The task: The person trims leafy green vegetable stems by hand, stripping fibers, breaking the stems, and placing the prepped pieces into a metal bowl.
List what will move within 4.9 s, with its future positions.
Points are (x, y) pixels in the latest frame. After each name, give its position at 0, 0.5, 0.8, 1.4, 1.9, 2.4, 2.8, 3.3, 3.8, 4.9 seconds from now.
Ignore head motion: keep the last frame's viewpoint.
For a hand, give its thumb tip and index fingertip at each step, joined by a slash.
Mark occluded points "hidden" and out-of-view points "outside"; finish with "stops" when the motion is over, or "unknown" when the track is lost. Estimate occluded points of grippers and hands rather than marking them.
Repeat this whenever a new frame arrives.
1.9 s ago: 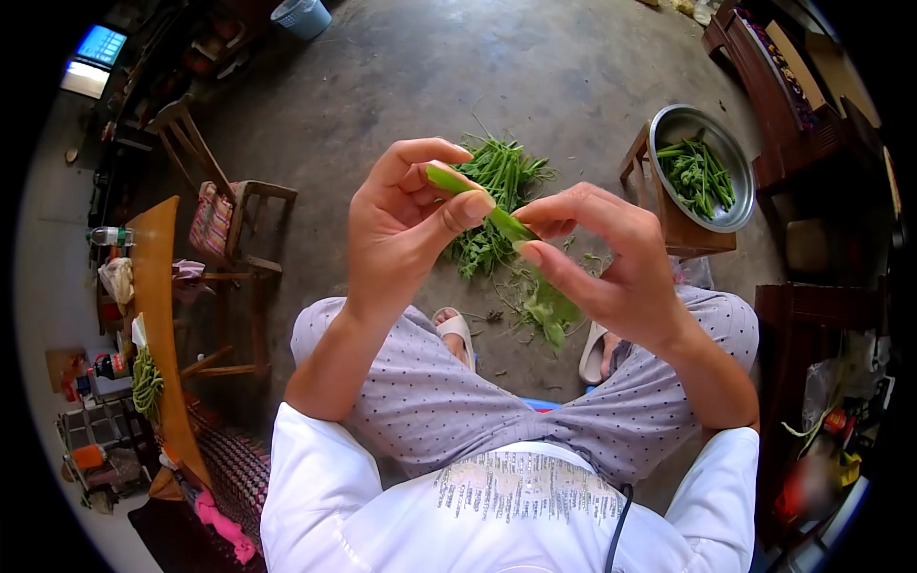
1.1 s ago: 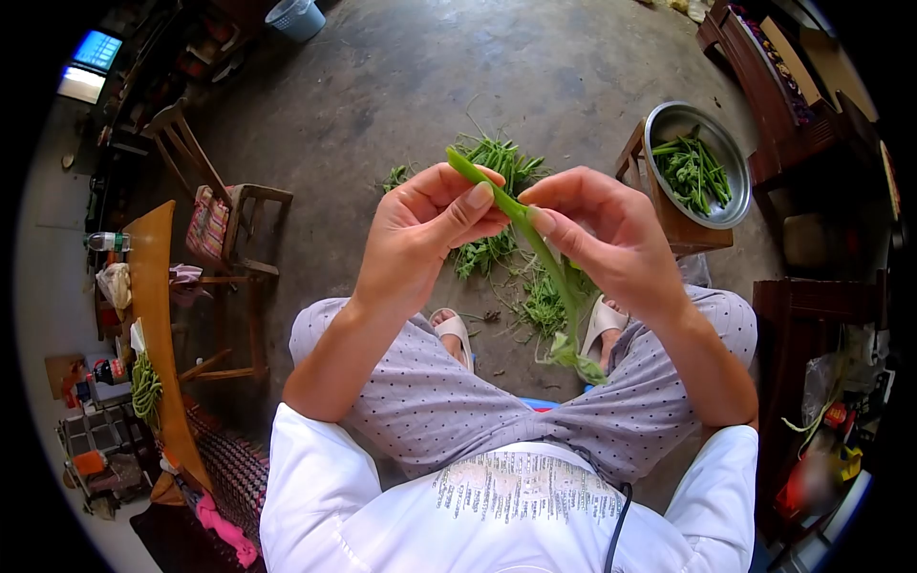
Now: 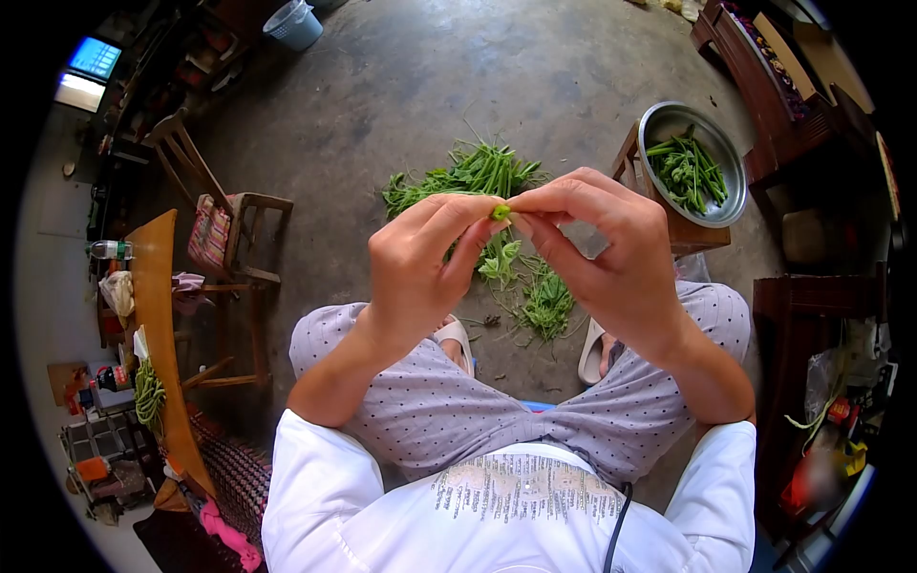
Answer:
long green vegetable stem with leaf: (502, 219) (506, 224) (504, 221) (494, 227) (471, 216) (447, 223) (477, 229) (480, 233) (477, 224) (408, 234)
left hand: (493, 219)/(493, 200) (493, 217)/(496, 201) (485, 211)/(484, 196) (439, 191)/(446, 181) (380, 171)/(394, 158) (376, 169)/(378, 168) (443, 190)/(437, 195) (455, 200)/(443, 197) (437, 202)/(433, 186) (307, 189)/(319, 160)
right hand: (530, 221)/(524, 205) (522, 221)/(521, 215) (520, 207)/(513, 204) (554, 193)/(543, 183) (594, 271)/(583, 257) (560, 223)/(560, 209) (499, 231)/(494, 214) (507, 236)/(502, 225) (517, 207)/(513, 199) (582, 231)/(558, 219)

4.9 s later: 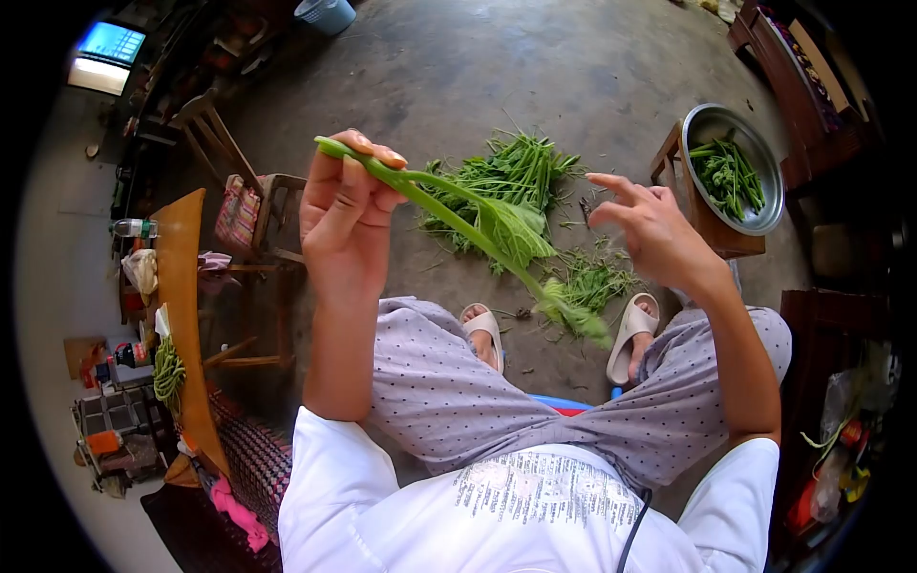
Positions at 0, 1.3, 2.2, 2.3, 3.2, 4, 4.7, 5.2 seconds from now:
long green vegetable stem with leaf: (458, 223) (535, 227) (542, 228) (543, 222) (545, 223) (552, 216) stops
left hand: (348, 169)/(362, 138) (518, 200)/(521, 181) (519, 194)/(531, 186) (517, 191)/(527, 180) (488, 178)/(500, 153) (537, 216)/(538, 185) (530, 212)/(533, 180) (539, 212)/(545, 192)
right hand: (630, 231)/(607, 216) (568, 230)/(568, 218) (573, 223)/(576, 214) (576, 219)/(575, 209) (579, 230)/(579, 212) (576, 221)/(567, 215) (570, 225)/(557, 221) (581, 222)/(579, 220)

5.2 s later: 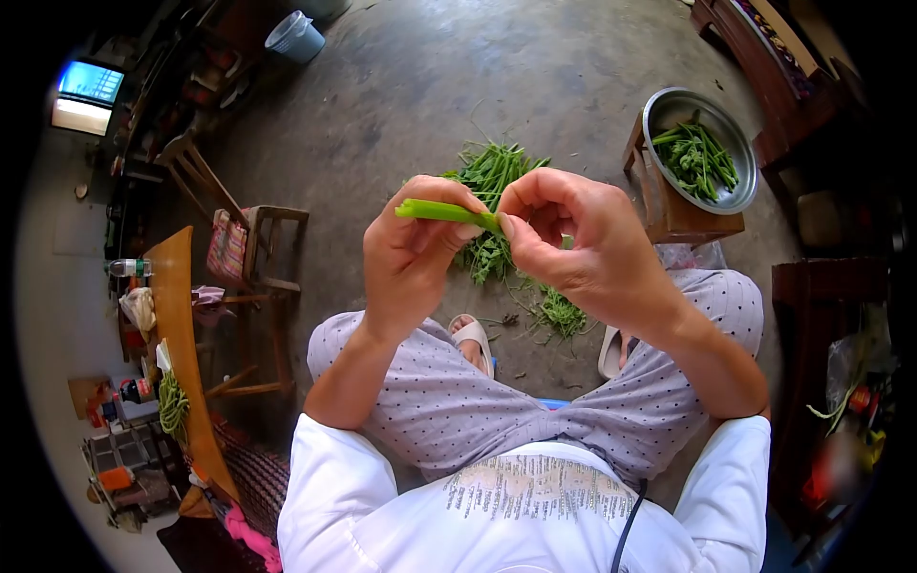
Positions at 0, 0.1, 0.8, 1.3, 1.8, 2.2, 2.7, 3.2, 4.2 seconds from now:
long green vegetable stem with leaf: (484, 221) (486, 223) (473, 219) (491, 221) (491, 223) (483, 226) (491, 254) (488, 239) (496, 247)
left hand: (473, 223)/(472, 204) (469, 221)/(468, 202) (452, 213)/(447, 180) (478, 221)/(466, 185) (475, 217)/(467, 184) (455, 205)/(454, 176) (432, 196)/(444, 186) (459, 200)/(465, 185) (476, 210)/(478, 215)
right hand: (508, 227)/(510, 225) (513, 214)/(511, 217) (555, 194)/(547, 178) (518, 217)/(523, 208) (514, 218)/(521, 208) (557, 165)/(554, 152) (575, 208)/(535, 171) (514, 215)/(512, 197) (515, 237)/(513, 227)

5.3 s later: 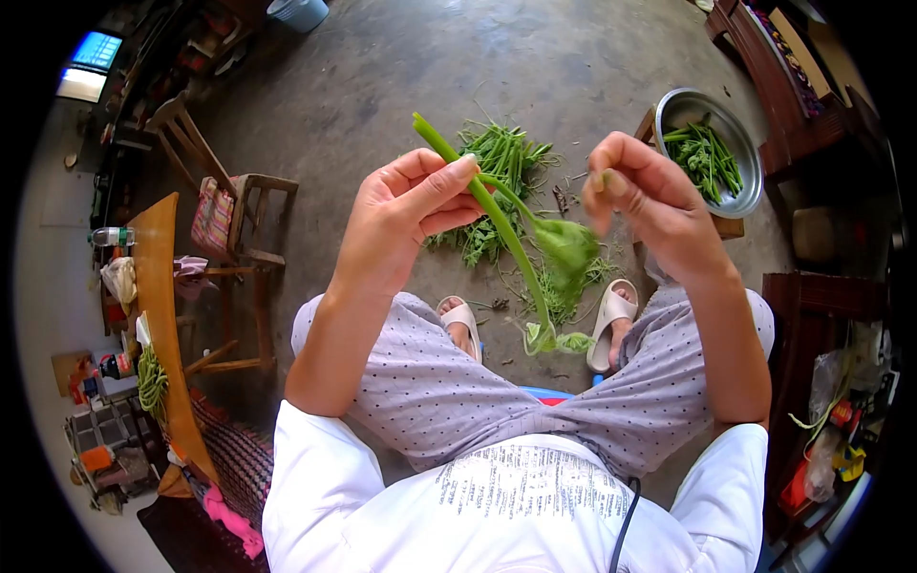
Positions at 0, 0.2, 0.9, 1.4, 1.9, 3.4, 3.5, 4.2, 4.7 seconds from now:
long green vegetable stem with leaf: (503, 225) (494, 227) (502, 225) (472, 214) (467, 183) (517, 208) (519, 200) (519, 190) (462, 210)
leafy green shoot tip: hidden hidden hidden hidden hidden (581, 247) (595, 244) (596, 280) (599, 245)
left hand: (461, 162)/(466, 172) (446, 159)/(456, 166) (454, 157)/(465, 162) (402, 139)/(414, 144) (363, 124)/(384, 114) (526, 210)/(521, 192) (523, 206)/(527, 185) (515, 191)/(510, 182) (441, 128)/(473, 102)
right hand: (609, 180)/(596, 177) (611, 174)/(613, 199) (558, 204)/(567, 195) (657, 189)/(633, 184) (547, 269)/(514, 260) (554, 225)/(562, 216) (561, 218)/(566, 207) (540, 200)/(548, 196) (563, 161)/(551, 138)

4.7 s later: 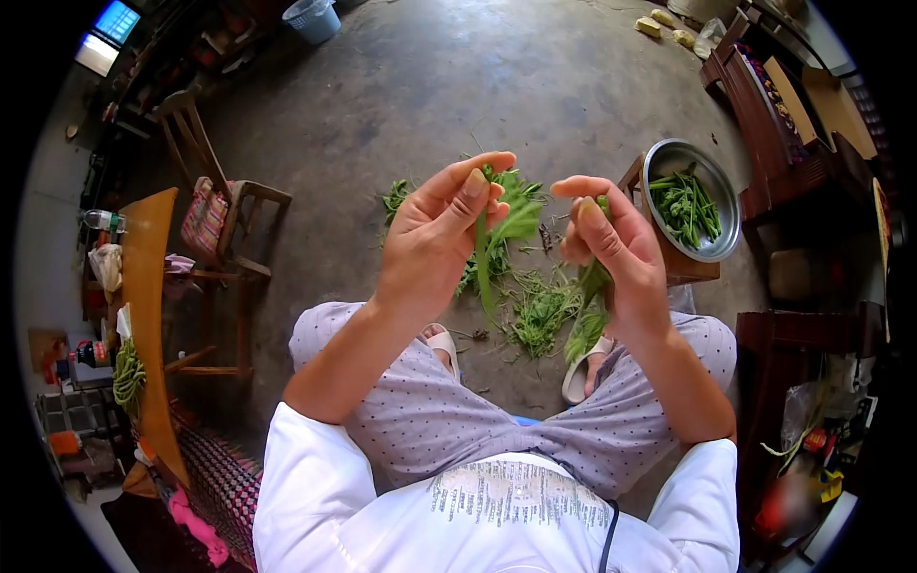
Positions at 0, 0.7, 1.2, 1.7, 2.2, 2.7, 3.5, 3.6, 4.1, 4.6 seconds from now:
long green vegetable stem with leaf: (481, 246) (518, 287) (512, 313) (522, 248) (515, 245) (515, 256) (438, 233) (432, 229) (509, 285) (484, 274)
leafy green shoot tip: (593, 284) (603, 292) (599, 303) (604, 305) (609, 307) (605, 309) (688, 254) (683, 260) (618, 311) (611, 325)
left hand: (474, 175)/(498, 153) (528, 243)/(539, 224) (521, 255)/(528, 251) (523, 262)/(519, 245) (511, 251)/(515, 234) (519, 249)/(514, 232) (417, 180)/(419, 167) (419, 183)/(418, 168) (519, 270)/(517, 236) (521, 262)/(519, 238)
right hand: (571, 214)/(562, 193) (553, 224)/(548, 216) (549, 236)/(541, 234) (554, 239)/(541, 240) (550, 244)/(542, 244) (552, 238)/(542, 238) (675, 166)/(657, 169) (665, 176)/(646, 184) (560, 248)/(553, 239) (554, 256)/(547, 248)

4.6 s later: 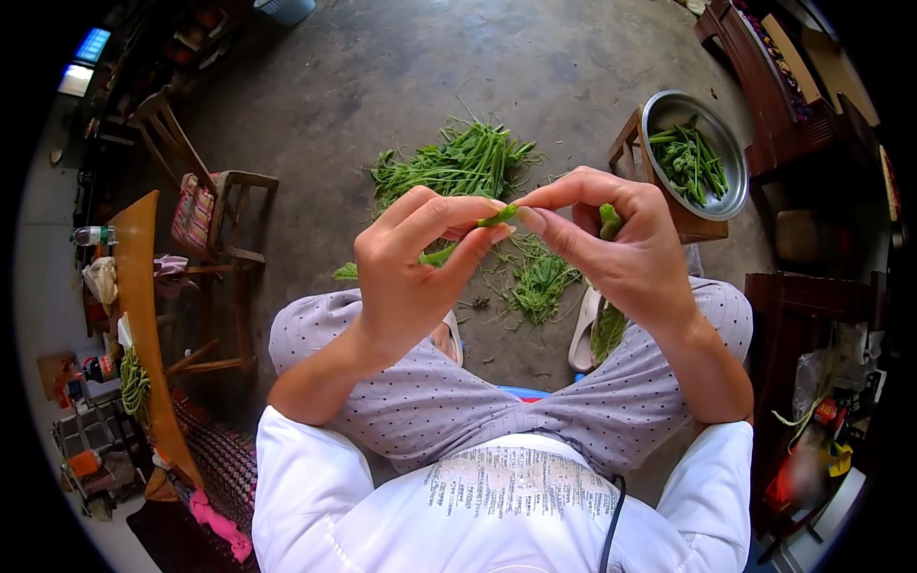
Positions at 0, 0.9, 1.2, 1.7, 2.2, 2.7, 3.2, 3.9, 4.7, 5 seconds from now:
long green vegetable stem with leaf: (451, 248) (452, 246) (478, 237) (459, 234) (430, 208) (392, 200) (436, 239) (487, 252) (484, 278) (503, 279)
leafy green shoot tip: (610, 304) (600, 306) (605, 301) (635, 290) (680, 305) (663, 296) (602, 297) (577, 316) (602, 326) (601, 293)
left hand: (498, 230)/(492, 201) (500, 225)/(492, 202) (465, 202)/(460, 175) (397, 161)/(407, 158) (343, 145)/(358, 138) (294, 143)/(316, 118) (359, 160)/(384, 123) (445, 206)/(448, 156) (457, 208)/(471, 195) (488, 231)/(494, 216)
right hand: (535, 221)/(526, 211) (529, 217)/(523, 208) (535, 205)/(527, 199) (561, 232)/(551, 235) (596, 275)/(598, 271) (598, 250)/(599, 242) (529, 248)/(514, 231) (499, 270)/(493, 286) (498, 285)/(506, 284) (523, 224)/(520, 219)

